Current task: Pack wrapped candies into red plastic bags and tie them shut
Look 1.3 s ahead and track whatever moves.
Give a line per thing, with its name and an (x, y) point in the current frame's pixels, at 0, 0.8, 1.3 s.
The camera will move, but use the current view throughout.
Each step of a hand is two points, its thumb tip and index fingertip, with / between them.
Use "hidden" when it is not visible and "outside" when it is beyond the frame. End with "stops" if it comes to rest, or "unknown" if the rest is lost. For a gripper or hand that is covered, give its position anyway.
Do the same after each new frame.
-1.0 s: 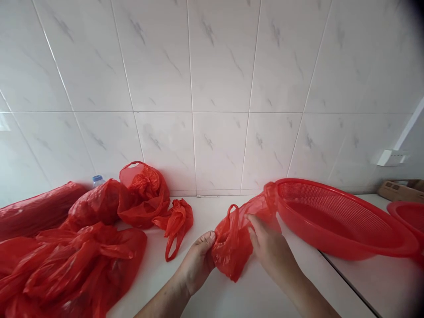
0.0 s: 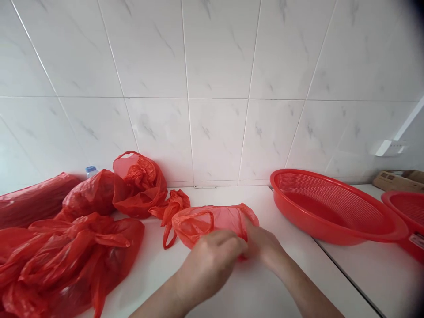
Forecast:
red plastic bag: (213, 224) (227, 265) (227, 259)
left hand: (225, 247)/(230, 251) (204, 262)/(222, 241) (203, 242)/(217, 222)

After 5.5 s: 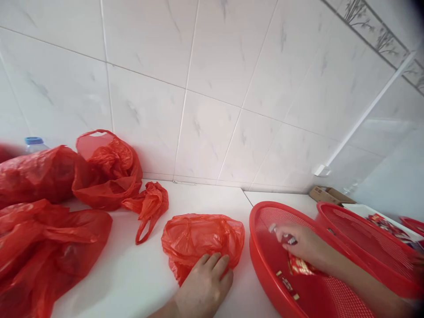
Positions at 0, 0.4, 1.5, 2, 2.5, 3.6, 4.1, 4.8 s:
red plastic bag: (201, 243) (196, 246) (197, 245) (198, 244) (199, 245) (207, 251) (211, 238) (204, 268)
handful of red and gold wrapped candies: (293, 252) (217, 229) (212, 244) (212, 244) (212, 244) (212, 244) hidden hidden
red and white wrapped candy: hidden hidden hidden hidden (279, 220) (209, 245) hidden hidden
left hand: (226, 282)/(230, 273) (227, 280)/(225, 278) (218, 279)/(224, 283) (216, 280)/(224, 284) (219, 281)/(222, 286) (189, 234)/(191, 220) (182, 203)/(186, 192) (207, 215)/(218, 209)
right hand: (283, 245)/(282, 246) (221, 227)/(210, 226) unknown

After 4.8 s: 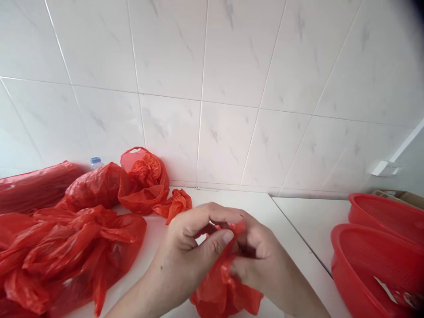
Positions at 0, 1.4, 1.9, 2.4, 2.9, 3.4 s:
red plastic bag: (222, 283) (243, 269) (232, 270) (228, 266) (236, 276) (242, 283)
left hand: (224, 225)/(235, 219) (225, 238)/(233, 251) outside/(220, 240) unknown
right hand: (222, 253)/(221, 220) (248, 207)/(243, 202) (253, 292)/(233, 237) (232, 265)/(227, 258) (242, 240)/(241, 249) (262, 225)/(247, 227)

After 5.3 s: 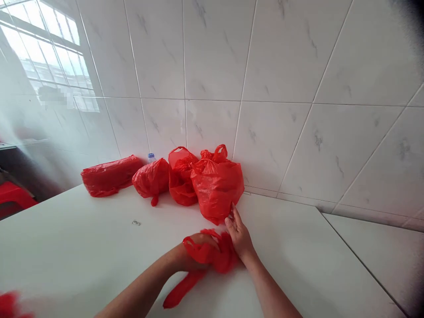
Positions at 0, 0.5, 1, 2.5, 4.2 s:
red plastic bag: hidden (285, 240) (273, 239) outside outside
right hand: (227, 219)/(232, 203) (290, 238)/(288, 241) (271, 245)/(272, 245) outside outside/(301, 311)

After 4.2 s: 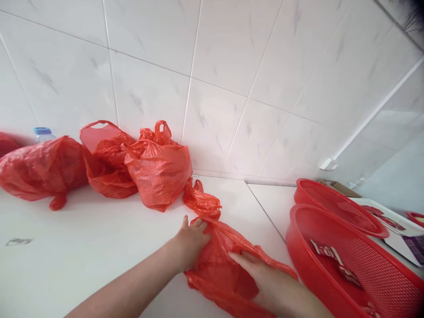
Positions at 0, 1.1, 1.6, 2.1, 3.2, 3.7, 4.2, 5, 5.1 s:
red plastic bag: (229, 269) hidden (240, 269) (242, 271) (241, 272) (242, 272) (241, 273) (238, 273) (237, 274)
handful of red dotted wrapped candies: hidden hidden hidden (328, 229) (229, 274) stops
red KitKat candy packets: (325, 251) (325, 251) (325, 251) (325, 251) (325, 251) (318, 233) (311, 214) (225, 252) (225, 252)

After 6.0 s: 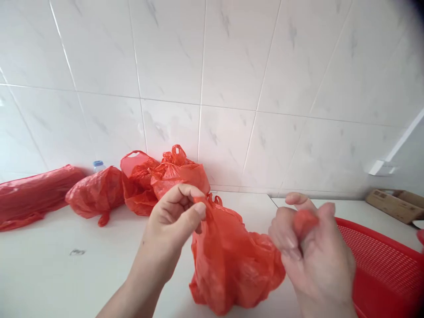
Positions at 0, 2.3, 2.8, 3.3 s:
red plastic bag: (232, 261) (242, 286) (241, 283) (77, 267)
crumpled red plastic bag: (223, 216) (223, 216) (224, 221) (234, 216)
left hand: (202, 203)/(202, 204) outside/(246, 316) (226, 315)/(230, 314) (80, 258)/(94, 244)
right hand: (316, 199)/(283, 204) (244, 221)/(242, 221) (233, 228)/(234, 212) (242, 221)/(245, 225)

